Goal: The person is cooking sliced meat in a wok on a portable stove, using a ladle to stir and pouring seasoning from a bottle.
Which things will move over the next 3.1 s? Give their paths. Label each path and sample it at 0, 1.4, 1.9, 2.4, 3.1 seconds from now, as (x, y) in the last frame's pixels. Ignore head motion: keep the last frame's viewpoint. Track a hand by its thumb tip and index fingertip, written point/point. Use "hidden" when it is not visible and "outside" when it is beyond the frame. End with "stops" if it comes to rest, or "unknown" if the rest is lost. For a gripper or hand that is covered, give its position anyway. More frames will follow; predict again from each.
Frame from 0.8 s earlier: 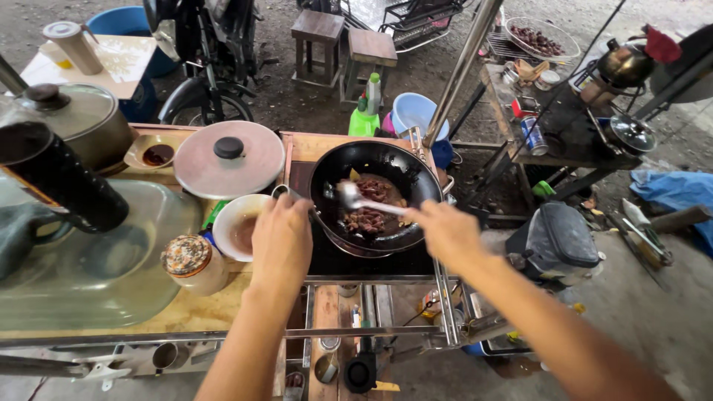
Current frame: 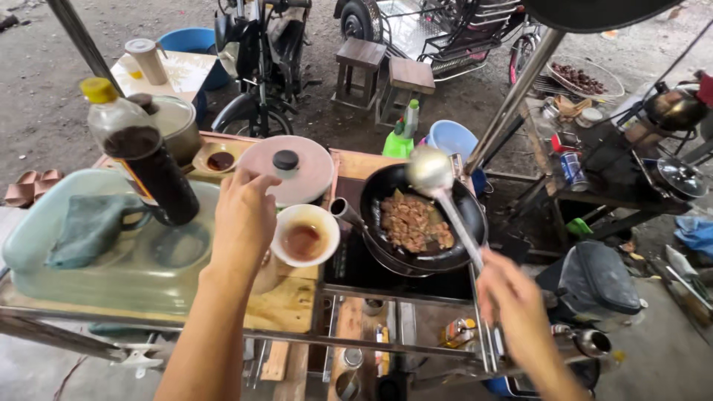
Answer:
metal ladle: (448, 204) (311, 269) (285, 252) (296, 240) (294, 239)
small jar with patterned lid: (265, 273) (270, 258) (201, 229) (167, 217) (178, 224)
left hand: (267, 200)/(275, 184) (270, 273)/(276, 242) (209, 250)/(208, 204) (171, 244)/(171, 195) (181, 245)/(184, 197)
right hand: (487, 275)/(476, 258) (305, 288)/(311, 281) (273, 260)/(263, 262) (270, 235)/(264, 242) (276, 239)/(263, 250)

